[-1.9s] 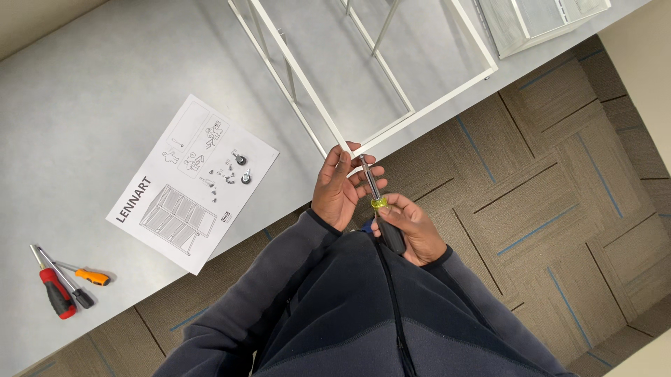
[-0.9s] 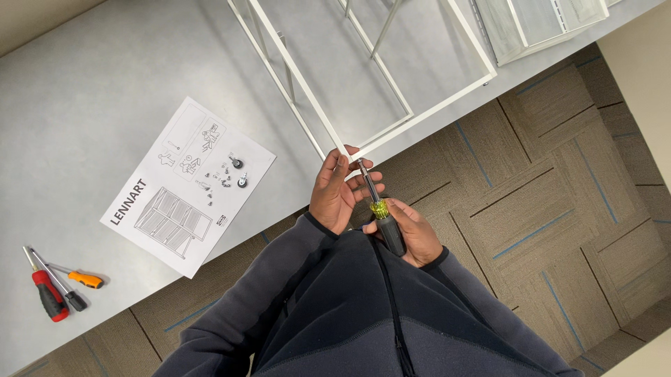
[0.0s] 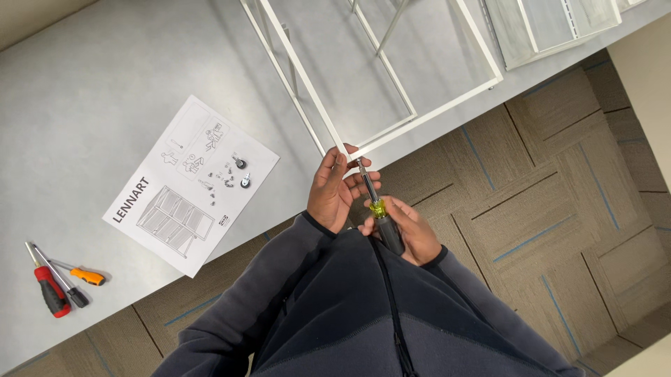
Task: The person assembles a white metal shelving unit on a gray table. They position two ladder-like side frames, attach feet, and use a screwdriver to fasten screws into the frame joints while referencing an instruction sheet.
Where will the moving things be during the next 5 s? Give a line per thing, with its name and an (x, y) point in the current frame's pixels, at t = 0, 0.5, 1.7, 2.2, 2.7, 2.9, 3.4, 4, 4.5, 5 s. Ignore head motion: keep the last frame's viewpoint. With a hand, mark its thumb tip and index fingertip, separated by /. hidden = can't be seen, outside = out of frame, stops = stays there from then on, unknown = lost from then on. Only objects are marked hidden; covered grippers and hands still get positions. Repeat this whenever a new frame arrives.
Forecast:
screwdriver with black and yellow-green handle: (379, 209) (375, 208) (377, 206) (376, 205) (375, 202) (380, 198) stops
right hand: (386, 201)/(369, 202) (374, 214)/(372, 202) (386, 196)/(366, 209) (387, 200)/(357, 209) (389, 199)/(360, 213) (371, 208)/(388, 192) (374, 207)/(386, 189) (373, 207)/(387, 190) (373, 201)/(390, 184) (371, 200)/(384, 181)

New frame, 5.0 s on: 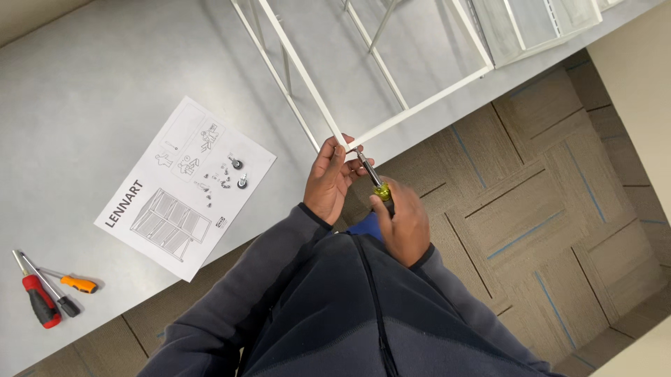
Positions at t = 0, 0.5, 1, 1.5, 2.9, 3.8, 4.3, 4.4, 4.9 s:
screwdriver with black and yellow-green handle: (382, 192) (377, 197) (379, 201) (367, 155) (527, 79) (494, 84) (428, 146) (401, 166) (392, 194)
white metal shelving frame: (359, 49) (356, 49) (351, 47) (350, 51) (345, 16) (335, 39) (345, 38) stops
left hand: (341, 147)/(352, 138) (342, 150)/(353, 143) (341, 151)/(352, 145) (324, 170)/(328, 171) (295, 143)/(306, 163) (317, 140)/(330, 151) (232, 208)/(222, 203) (234, 208)/(222, 203) (230, 203)/(227, 201)
right hand: (372, 195)/(385, 177) (386, 191)/(365, 194) (372, 198)/(361, 193) (350, 146)/(351, 134) (498, 71)/(487, 75) (474, 69)/(465, 71) (417, 135)/(416, 132) (389, 162)/(384, 157) (379, 200)/(371, 189)

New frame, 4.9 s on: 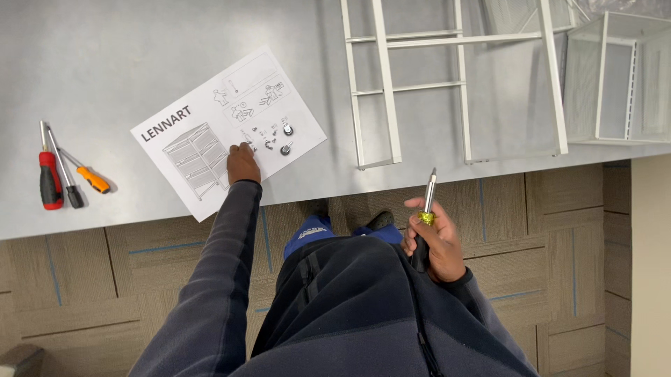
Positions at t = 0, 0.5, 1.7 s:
screwdriver with black and yellow-green handle: (427, 218) (418, 225) (388, 217)
left hand: (252, 158)/(250, 155) (254, 168)/(249, 162) (352, 166)/(348, 163)
right hand: (413, 219)/(407, 205) (406, 229)/(401, 211) (381, 214)/(377, 194)

